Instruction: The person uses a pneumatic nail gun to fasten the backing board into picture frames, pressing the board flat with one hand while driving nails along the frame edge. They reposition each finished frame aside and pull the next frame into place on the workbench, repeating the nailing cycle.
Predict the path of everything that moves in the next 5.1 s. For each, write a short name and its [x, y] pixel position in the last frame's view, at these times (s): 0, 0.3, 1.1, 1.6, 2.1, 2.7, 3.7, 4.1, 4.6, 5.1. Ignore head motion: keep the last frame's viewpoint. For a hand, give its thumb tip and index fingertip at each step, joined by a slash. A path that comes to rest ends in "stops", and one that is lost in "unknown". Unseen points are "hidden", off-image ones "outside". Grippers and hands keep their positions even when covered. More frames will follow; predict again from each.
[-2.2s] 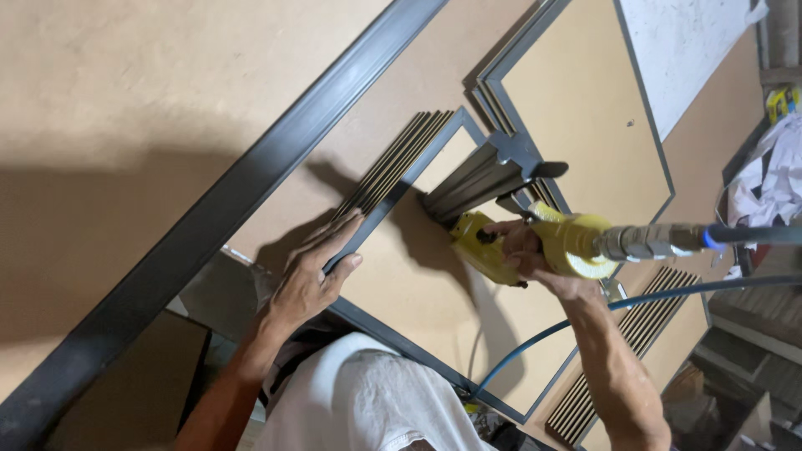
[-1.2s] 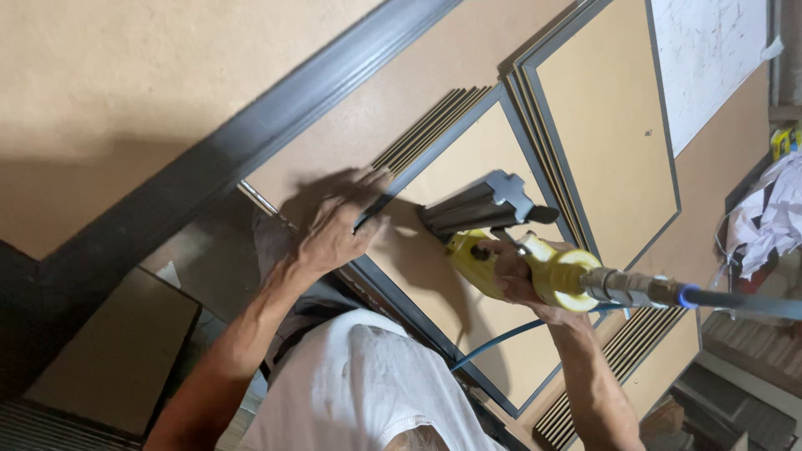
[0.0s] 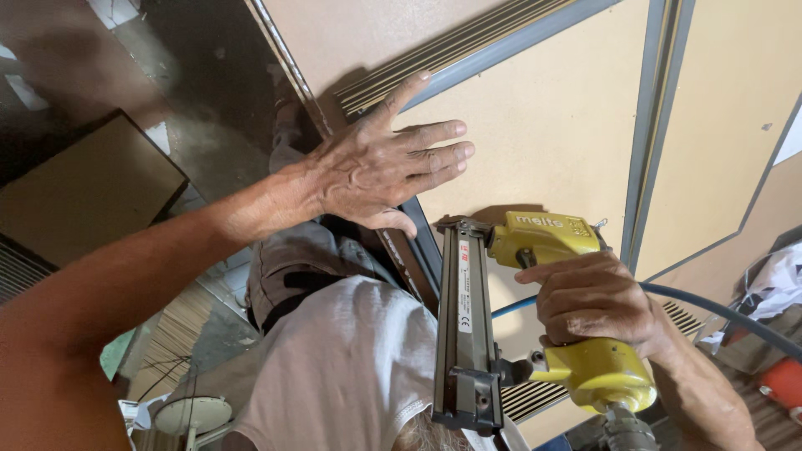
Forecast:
yellow pneumatic nail gun: [539, 307] [537, 304] [542, 377] [541, 376] [543, 422] [548, 425] [504, 361] [500, 371] [500, 380] [502, 413]
black picture frame with backing board: [539, 150] [539, 150] [539, 150] [539, 150] [539, 150] [539, 150] [664, 246] [772, 167] [691, 122] [683, 115]
left hand: [407, 244]/[459, 164] [406, 244]/[455, 169] [421, 287]/[476, 234] [422, 287]/[471, 232] [440, 328]/[485, 287] [439, 322]/[483, 286] [719, 348]/[739, 338] outside [642, 185]/[666, 186] [538, 315]/[574, 306]
right hand: [535, 344]/[548, 328] [539, 344]/[536, 332] [546, 413]/[551, 388] [548, 421]/[551, 401] outside/[558, 447] outside/[558, 448] [501, 367]/[506, 368] [491, 366]/[494, 370] [492, 379]/[496, 385] [498, 417]/[502, 422]

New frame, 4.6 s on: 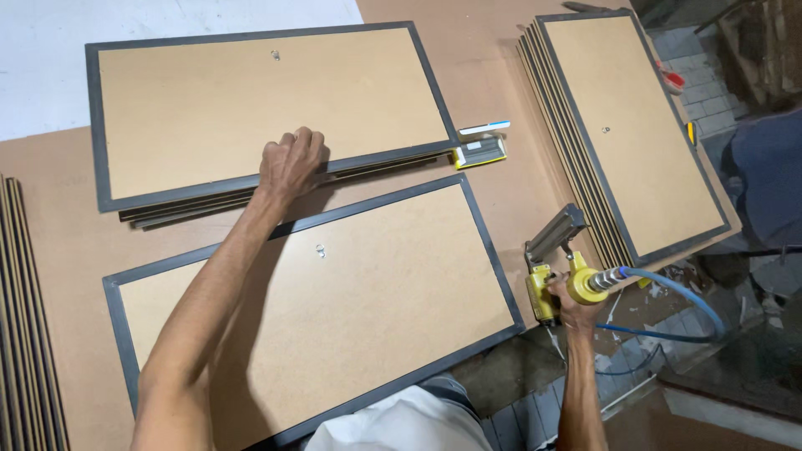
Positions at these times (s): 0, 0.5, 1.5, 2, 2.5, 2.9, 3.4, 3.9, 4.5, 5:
yellow pneumatic nail gun: [560, 269] [593, 284] [454, 286] [448, 289] [443, 283] [435, 211] [441, 219] [507, 274] [506, 224] [492, 228]
left hand: [319, 156]/[313, 141] [429, 270]/[423, 231] [401, 332]/[403, 291] [404, 340]/[398, 290] [402, 333]/[397, 282] [391, 265]/[386, 226] [398, 276]/[391, 236] [276, 261]/[262, 245] [306, 263]/[283, 257] [303, 249]/[279, 258]
right hand: [556, 279]/[565, 275] [597, 291]/[605, 287] [434, 303]/[453, 287] [437, 310]/[461, 292] [426, 302]/[440, 285] [412, 226]/[429, 206] [417, 233]/[437, 211] [504, 276]/[519, 271] [514, 226]/[519, 221] [505, 242]/[508, 234]

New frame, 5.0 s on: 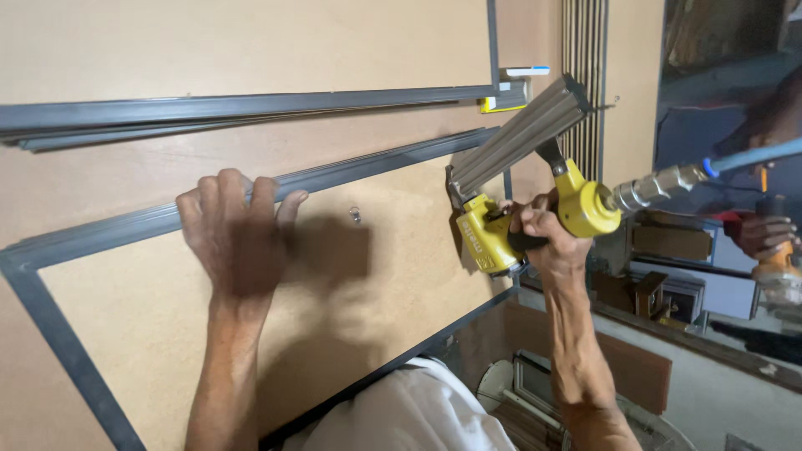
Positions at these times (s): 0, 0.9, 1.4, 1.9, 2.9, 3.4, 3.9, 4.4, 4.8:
yellow pneumatic nail gun: [526, 198] [452, 217] [351, 235] [331, 237] [160, 200] [237, 287] [226, 330] [263, 338] [412, 293]
left hand: [307, 192]/[270, 198] [311, 185]/[279, 177] [209, 192]/[178, 182] [218, 175]/[195, 171] [177, 391]/[127, 370] [171, 385]/[123, 369] [160, 381]/[109, 370] [174, 386]/[105, 381] [296, 380]/[216, 345]
right hand: [537, 216]/[542, 209] [463, 231]/[467, 224] [369, 245]/[371, 246] [345, 249]/[349, 236] [216, 218]/[213, 211] [293, 315]/[292, 303] [268, 354]/[277, 349] [306, 361]/[310, 346] [436, 317]/[434, 297]

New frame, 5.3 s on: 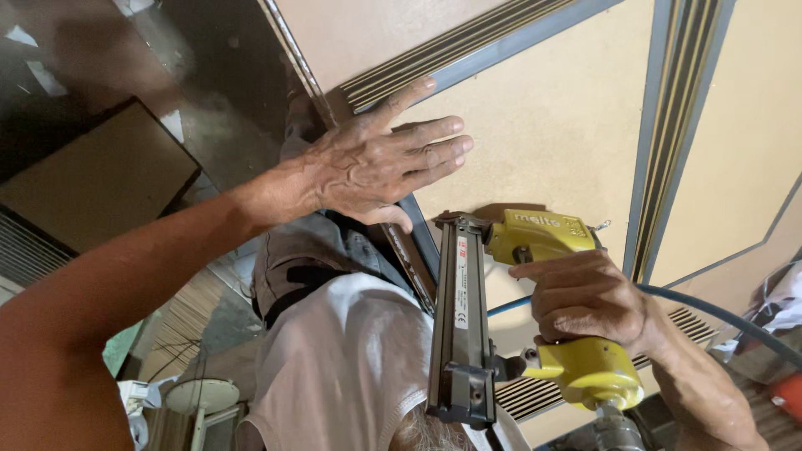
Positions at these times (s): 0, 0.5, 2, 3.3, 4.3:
yellow pneumatic nail gun: [536, 304] [533, 299] [536, 373] [548, 413] [502, 358]
black picture frame with backing board: [539, 144] [539, 144] [539, 144] [539, 144] [679, 200]
left hand: [401, 235]/[460, 157] [406, 236]/[465, 156] [430, 245]/[476, 225] [441, 306]/[483, 286] [788, 346]/outside
right hand: [535, 332]/[539, 324] [533, 335]/[554, 331] [538, 399]/[544, 401] outside/[559, 439] [495, 356]/[500, 361]

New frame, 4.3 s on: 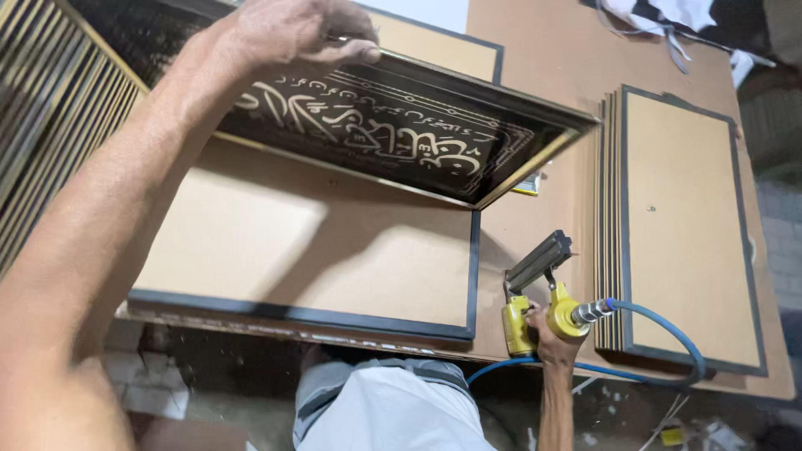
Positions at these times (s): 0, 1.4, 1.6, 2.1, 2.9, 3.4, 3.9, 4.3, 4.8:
yellow pneumatic nail gun: [541, 303] [547, 322] [567, 351] [449, 295] [428, 279] [428, 265] [444, 198] [446, 204] [452, 225]
black picture frame with backing board: [345, 113] [362, 81] stops
left hand: [372, 70]/[366, 44] [420, 217]/[426, 172] [409, 305]/[428, 254] [383, 313]/[407, 274] [367, 297]/[389, 263] [370, 283]/[386, 253] [388, 223]/[401, 200] [387, 226]/[402, 199] [385, 253]/[404, 211]
right hand: [536, 310]/[544, 308] [538, 319]/[545, 316] [575, 360]/[583, 359] [421, 287]/[435, 280] [403, 271]/[426, 272] [401, 261]/[425, 257] [413, 189]/[439, 187] [411, 192]/[433, 189] [419, 213]/[437, 208]

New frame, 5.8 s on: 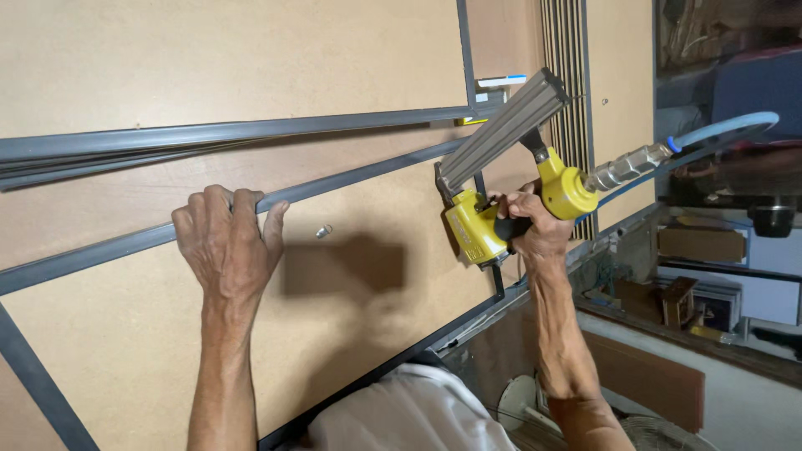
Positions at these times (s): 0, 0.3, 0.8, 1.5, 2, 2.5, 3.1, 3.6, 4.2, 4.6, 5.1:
yellow pneumatic nail gun: [514, 192] [512, 187] [516, 192] [417, 222] [355, 249] [270, 258] [289, 254] [132, 237] [177, 279] [204, 329] [192, 344]
black picture frame with backing board: [276, 301] [269, 300] [269, 304] [252, 324] [257, 317] [282, 306] [272, 296] stops
left hand: [284, 207]/[254, 202] [294, 201]/[259, 206] [293, 199]/[264, 210] [297, 199]/[266, 192] [218, 214]/[189, 209] [182, 211]/[158, 204] [168, 215]/[118, 196] [155, 434]/[80, 431] [137, 434]/[91, 421] [153, 412]/[96, 404] [147, 414]/[86, 408]
right hand: [520, 200]/[526, 196] [521, 188]/[524, 186] [522, 196]/[525, 193] [428, 230]/[433, 235] [362, 259]/[370, 251] [280, 273]/[292, 270] [309, 277]/[309, 264] [174, 250]/[174, 247] [228, 302]/[221, 290] [245, 352]/[244, 349] [227, 361]/[225, 363]

